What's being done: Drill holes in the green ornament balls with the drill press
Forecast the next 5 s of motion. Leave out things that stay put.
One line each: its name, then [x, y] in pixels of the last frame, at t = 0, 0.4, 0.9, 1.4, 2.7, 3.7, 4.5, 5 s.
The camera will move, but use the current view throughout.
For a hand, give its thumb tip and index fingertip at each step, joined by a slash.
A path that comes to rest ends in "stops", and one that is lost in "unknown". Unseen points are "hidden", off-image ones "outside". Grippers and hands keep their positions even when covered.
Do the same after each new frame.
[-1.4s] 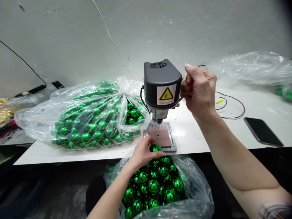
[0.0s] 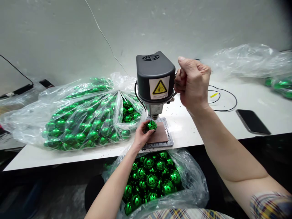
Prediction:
shiny green ornament ball: [152, 126] [155, 128] [154, 129] [156, 129] [154, 128] [151, 127] [152, 126] [157, 129]
left hand: [155, 130]/[150, 121] [157, 131]/[154, 125] [157, 133]/[150, 127] [159, 133]/[153, 126] [157, 131]/[152, 124] [152, 129]/[148, 124] [152, 126]/[149, 122] [160, 133]/[155, 124]
right hand: [180, 53]/[183, 79] [179, 55]/[184, 79] [178, 55]/[184, 79] [180, 60]/[186, 84] [180, 61]/[186, 87] [180, 64]/[187, 88] [185, 58]/[187, 87] [181, 65]/[187, 90]

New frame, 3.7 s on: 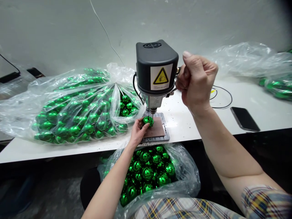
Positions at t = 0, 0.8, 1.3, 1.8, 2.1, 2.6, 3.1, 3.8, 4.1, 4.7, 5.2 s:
drill press feed lever with red grip: [179, 86] [180, 85] [180, 84] [179, 86] [179, 87] [180, 86] [180, 86] [180, 84] [179, 81] [178, 78] [178, 78]
shiny green ornament ball: [148, 122] [149, 121] [154, 124] [152, 122] [153, 122] [153, 122] [149, 121] [142, 120] [146, 123] [153, 124] [139, 120]
left hand: [149, 123]/[145, 119] [149, 121]/[146, 117] [157, 127]/[152, 118] [156, 125]/[150, 118] [156, 126]/[150, 117] [156, 126]/[151, 118] [150, 122]/[147, 115] [145, 121]/[140, 115] [149, 126]/[144, 118] [156, 128]/[150, 119] [135, 118]/[136, 118]
right hand: [183, 52]/[189, 79] [189, 45]/[188, 78] [185, 53]/[188, 81] [185, 65]/[188, 92] [184, 63]/[188, 90] [184, 67]/[187, 93] [187, 59]/[187, 88] [183, 54]/[187, 83] [181, 42]/[187, 69] [181, 28]/[181, 60] [176, 38]/[182, 59]

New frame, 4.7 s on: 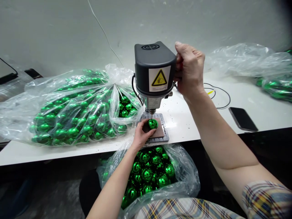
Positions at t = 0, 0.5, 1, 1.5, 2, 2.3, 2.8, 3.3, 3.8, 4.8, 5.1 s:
drill press feed lever with red grip: [177, 79] [177, 79] [177, 79] [177, 80] [176, 99] [174, 103] [177, 83] stops
shiny green ornament ball: [153, 125] [138, 121] [147, 121] [152, 124] [152, 124] [152, 124] [149, 143] hidden hidden hidden hidden
shiny green ornament ball: hidden hidden hidden hidden hidden hidden hidden [133, 109] [139, 121] [150, 124] [151, 124]
left hand: [155, 129]/[150, 119] [135, 119]/[135, 119] [150, 124]/[144, 117] [155, 129]/[150, 119] [155, 129]/[150, 119] [155, 129]/[149, 119] [152, 140]/[148, 132] [137, 112]/[135, 107] [141, 120]/[137, 114] [154, 129]/[150, 119] [155, 128]/[150, 119]
right hand: [180, 30]/[179, 61] [175, 40]/[180, 61] [175, 36]/[180, 61] [178, 41]/[184, 69] [181, 96]/[187, 114] [173, 113]/[189, 122] [177, 47]/[184, 74] [178, 50]/[183, 74] [179, 47]/[184, 74] [181, 43]/[185, 73] [181, 43]/[184, 73]

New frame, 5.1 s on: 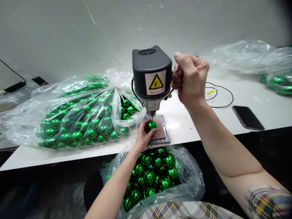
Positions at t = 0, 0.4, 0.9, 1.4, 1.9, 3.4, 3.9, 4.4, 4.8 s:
drill press feed lever with red grip: [175, 86] [176, 87] [174, 104] [176, 81] [174, 81] [175, 82] [173, 82] [177, 82] [174, 82]
shiny green ornament ball: hidden hidden hidden hidden hidden [154, 118] [161, 103] hidden hidden
left hand: [156, 129]/[151, 121] [156, 129]/[150, 122] [156, 129]/[150, 122] [156, 135]/[149, 129] [134, 117]/[132, 117] [137, 130]/[138, 122] [173, 123]/[175, 118] [188, 163]/[197, 162] [129, 117]/[130, 115]
right hand: [176, 47]/[181, 76] [177, 54]/[182, 81] [174, 110]/[187, 122] [174, 48]/[181, 70] [172, 47]/[178, 69] [174, 40]/[180, 68] [174, 39]/[180, 67] [173, 38]/[180, 67] [170, 48]/[178, 65]

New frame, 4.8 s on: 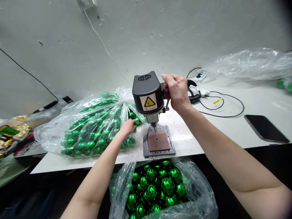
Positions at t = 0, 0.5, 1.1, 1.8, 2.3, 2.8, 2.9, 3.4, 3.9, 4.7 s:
drill press feed lever with red grip: [168, 99] [168, 99] [168, 98] [168, 98] [168, 99] [169, 98] [169, 98] [167, 99] [167, 108] [169, 117]
shiny green ornament ball: [136, 122] [136, 129] [149, 135] [155, 136] [153, 134] [153, 134] [154, 134] [156, 136] stops
left hand: [135, 128]/[136, 125] [132, 127]/[136, 127] [152, 136]/[147, 130] [159, 140]/[153, 132] [156, 137]/[152, 129] [156, 136]/[153, 128] [156, 137]/[153, 129] [161, 140]/[156, 130] stops
right hand: [162, 74]/[169, 87] [161, 71]/[170, 87] [161, 70]/[170, 87] [162, 67]/[169, 85] [159, 71]/[169, 85] [161, 71]/[169, 83] [160, 70]/[169, 83] [159, 71]/[169, 86] [167, 96]/[175, 115] [168, 119]/[183, 130]

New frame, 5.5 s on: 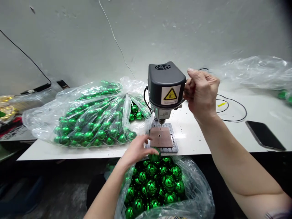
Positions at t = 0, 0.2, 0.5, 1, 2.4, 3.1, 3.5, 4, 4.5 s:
drill press feed lever with red grip: [188, 96] [187, 96] [187, 95] [188, 95] [186, 94] [188, 110] [186, 113] [188, 97] [187, 95]
shiny green ornament ball: [155, 155] [167, 162] stops
shiny green ornament ball: hidden [135, 108] [136, 109] [152, 127] [162, 132] [162, 133] [162, 132] [159, 133] [155, 161]
left hand: [156, 146]/[153, 139] [139, 115]/[140, 116] [143, 114]/[142, 111] [149, 122]/[148, 121] [164, 137]/[161, 126] [165, 138]/[160, 127] [165, 138]/[160, 127] [162, 138]/[157, 129] [144, 115]/[142, 114]
right hand: [186, 69]/[192, 88] [188, 70]/[192, 89] [189, 68]/[194, 88] [189, 66]/[193, 87] [187, 58]/[190, 78] [194, 104]/[196, 123] [186, 117]/[197, 129] [192, 70]/[194, 93] [191, 64]/[194, 87]

